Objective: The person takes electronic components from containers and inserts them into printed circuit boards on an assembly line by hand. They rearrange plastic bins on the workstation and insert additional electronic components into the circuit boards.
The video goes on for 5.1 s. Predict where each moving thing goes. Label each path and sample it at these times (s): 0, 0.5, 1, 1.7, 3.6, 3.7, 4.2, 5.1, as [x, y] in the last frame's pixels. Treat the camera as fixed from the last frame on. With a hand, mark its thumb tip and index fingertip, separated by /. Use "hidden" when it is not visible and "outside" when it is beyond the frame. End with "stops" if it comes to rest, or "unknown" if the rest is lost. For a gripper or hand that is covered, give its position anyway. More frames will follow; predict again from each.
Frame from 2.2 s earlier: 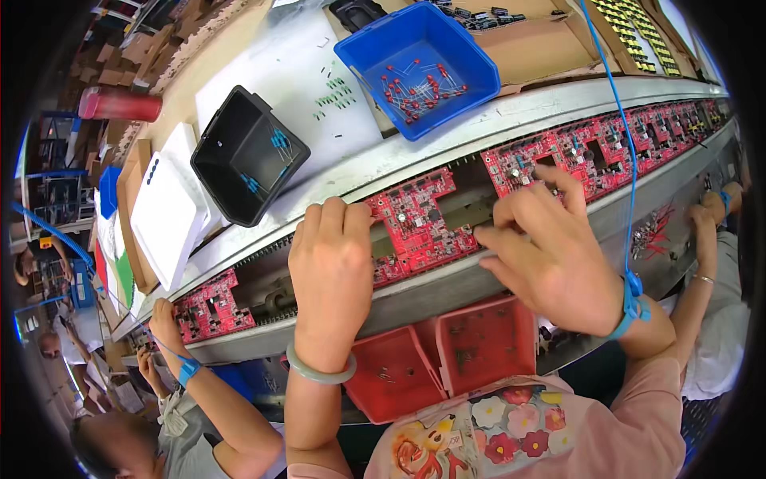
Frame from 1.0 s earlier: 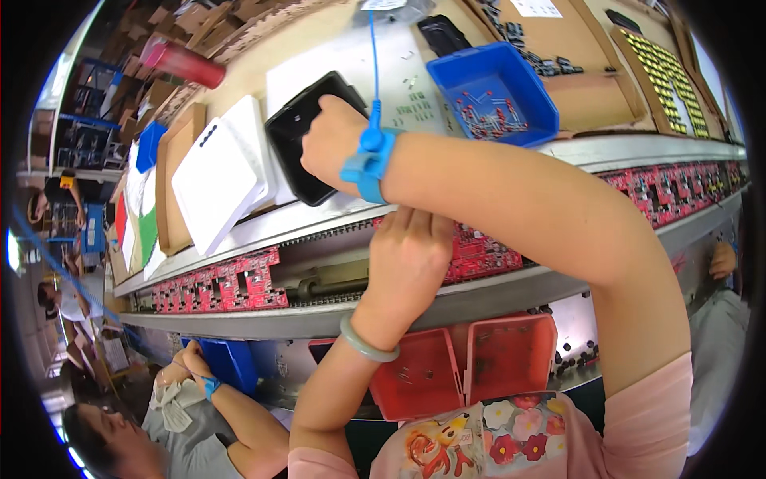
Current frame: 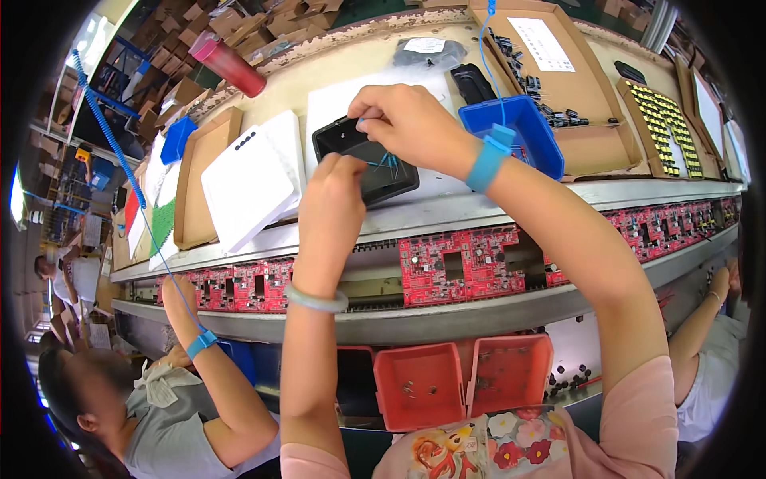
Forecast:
blue resistor: hidden hidden [370, 216] [393, 294] [416, 255] [417, 256] hidden hidden
left hand: [351, 176]/[354, 165] [358, 183]/[369, 174] [368, 224]/[376, 210] [394, 306]/[390, 287] [413, 267]/[410, 228] [414, 267]/[412, 229] [414, 265]/[415, 250] [483, 178]/[488, 172]
right hand: [365, 127]/[357, 119] [501, 244]/[499, 235] [497, 246]/[498, 240] [491, 240]/[496, 237] [508, 163]/[509, 154] [511, 159]/[509, 154] [508, 155]/[505, 152] [541, 171]/[540, 164]

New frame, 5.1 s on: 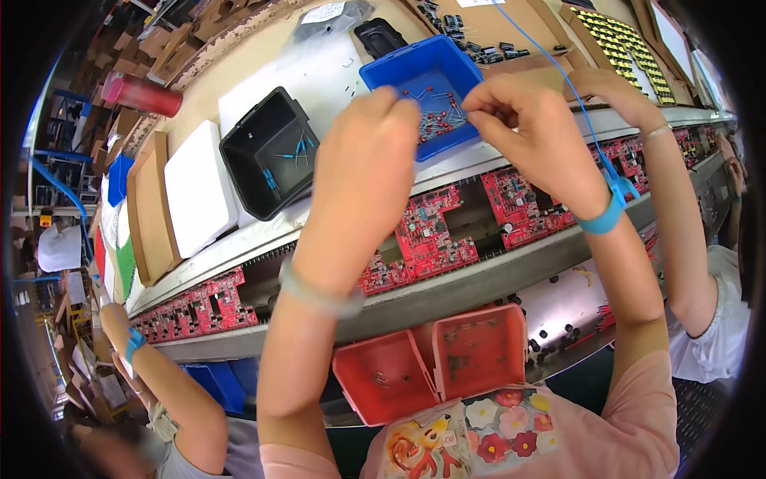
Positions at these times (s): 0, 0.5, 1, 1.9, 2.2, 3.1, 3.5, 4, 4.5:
small red capacitor: [466, 114] [448, 199] [435, 213] [435, 212] [433, 211] hidden hidden hidden hidden
small red capacitor: hidden hidden hidden [344, 241] [348, 260] [356, 244] hidden hidden hidden
left hand: [406, 139]/[411, 131] [421, 110]/[427, 103] [433, 110]/[438, 102] [337, 252]/[336, 235] [340, 271]/[339, 257] [346, 250]/[345, 240] [351, 244]/[353, 233] [342, 245]/[350, 232] [339, 252]/[351, 228]
right hand: [477, 117]/[474, 108] [467, 208]/[458, 197] [455, 221]/[444, 208] [453, 214]/[446, 206] [451, 211]/[446, 205] [449, 209]/[447, 205] [444, 210]/[448, 202] [542, 310]/[549, 302] [552, 339]/[559, 326]

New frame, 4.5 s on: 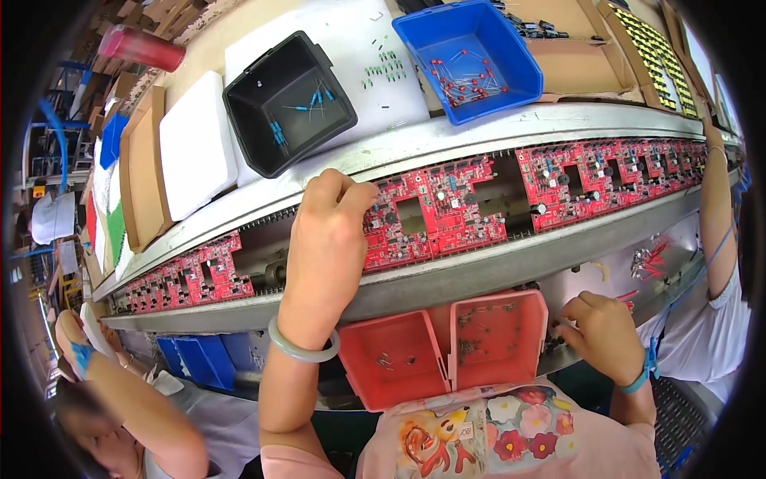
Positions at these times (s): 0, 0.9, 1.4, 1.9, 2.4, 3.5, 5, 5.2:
small black inductor: hidden hidden hidden hidden [598, 276] [495, 207] hidden hidden
left hand: [351, 220]/[368, 193] [355, 215]/[367, 190] [349, 208]/[364, 191] [356, 217]/[369, 190] [386, 206]/[389, 201] [583, 335]/[584, 322] [394, 256]/[395, 215] [395, 245]/[401, 195]
right hand: [564, 331]/[572, 319] [550, 339]/[548, 333] [555, 328]/[555, 322] [558, 326]/[560, 319] [597, 283]/[600, 272] [507, 206]/[501, 197] [497, 216]/[499, 214] [496, 218]/[498, 215]

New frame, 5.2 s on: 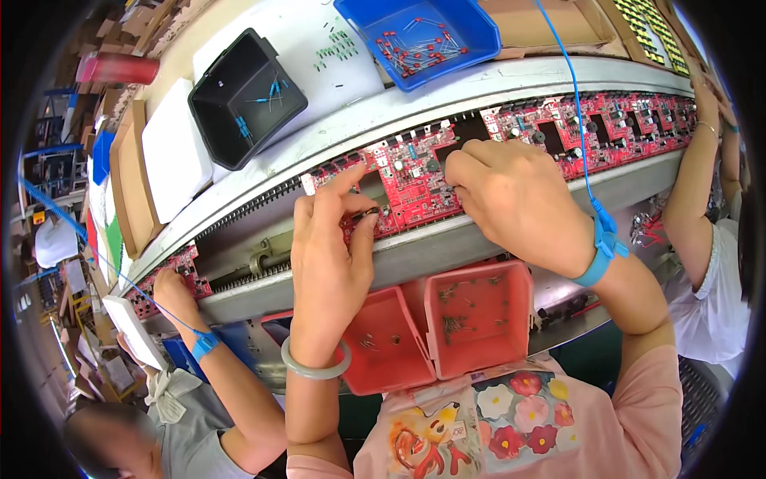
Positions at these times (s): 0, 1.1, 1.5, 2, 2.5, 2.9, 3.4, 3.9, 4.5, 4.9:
left hand: [363, 222]/[360, 170] [353, 219]/[374, 178] [368, 219]/[381, 186] [372, 230]/[381, 198] [493, 342]/[495, 334] [498, 329]/[498, 321] [500, 334]/[503, 323] [493, 344]/[495, 334] [476, 351]/[491, 328] [375, 291]/[380, 277]
right hand: [468, 185]/[467, 181] [467, 185]/[467, 181] [479, 215]/[476, 206] [477, 315]/[474, 302] [480, 236]/[467, 228] [473, 204]/[451, 196] [463, 205]/[453, 199] [463, 206]/[452, 200] [462, 214]/[451, 202] [461, 218]/[448, 206]

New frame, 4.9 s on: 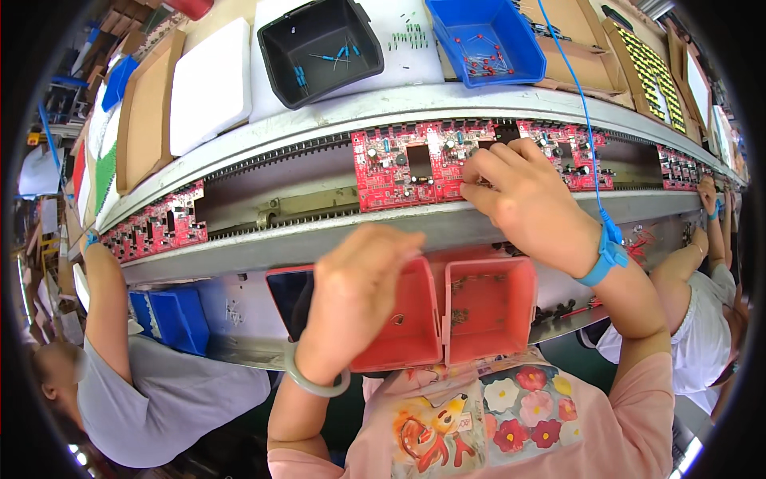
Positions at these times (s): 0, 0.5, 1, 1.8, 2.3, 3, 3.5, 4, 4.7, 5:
left hand: [405, 255]/[416, 240] [383, 199]/[385, 191] [382, 200]/[386, 190] [380, 204]/[386, 195] [385, 205]/[379, 199] [386, 339]/[389, 332] [397, 336]/[405, 324] [395, 334]/[408, 325] [385, 196]/[393, 187] [387, 195]/[393, 185]
right hand: [489, 204]/[478, 193] [410, 348]/[410, 341] [395, 338]/[393, 333] [378, 338]/[373, 333] [388, 348]/[383, 339] [459, 188]/[460, 182] [468, 180]/[469, 176] [465, 182]/[467, 183] [486, 182]/[490, 184] [485, 183]/[488, 185]

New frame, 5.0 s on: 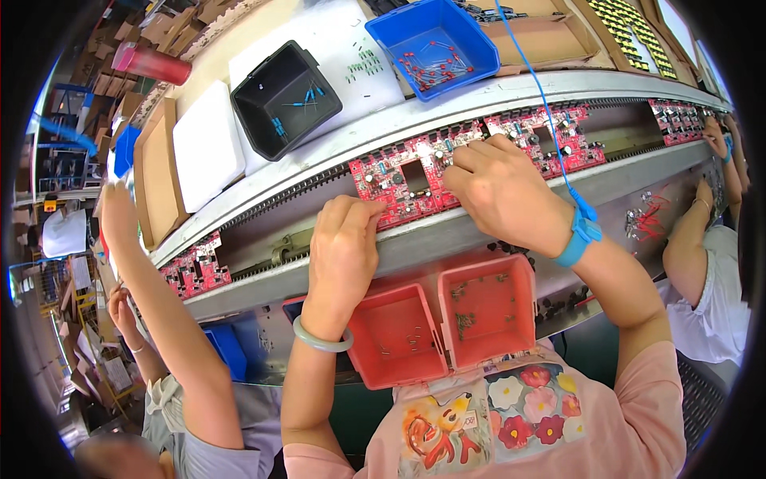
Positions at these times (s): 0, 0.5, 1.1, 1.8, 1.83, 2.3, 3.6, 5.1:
black cylindrical capacitor: hidden hidden hidden hidden hidden hidden [385, 67] [387, 212]
left hand: [375, 219]/[378, 209] [371, 219]/[375, 212] [361, 224]/[372, 211] [380, 212]/[384, 205] [379, 213]/[384, 204] [431, 125]/[427, 116] [391, 73]/[395, 46] [393, 223]/[387, 196]
right hand: [463, 189]/[466, 190] [462, 189]/[465, 189] [463, 191]/[466, 190] [629, 182]/[635, 172] [627, 173]/[632, 164] [493, 11]/[490, 6] [513, 152]/[509, 138] [488, 178]/[489, 168]

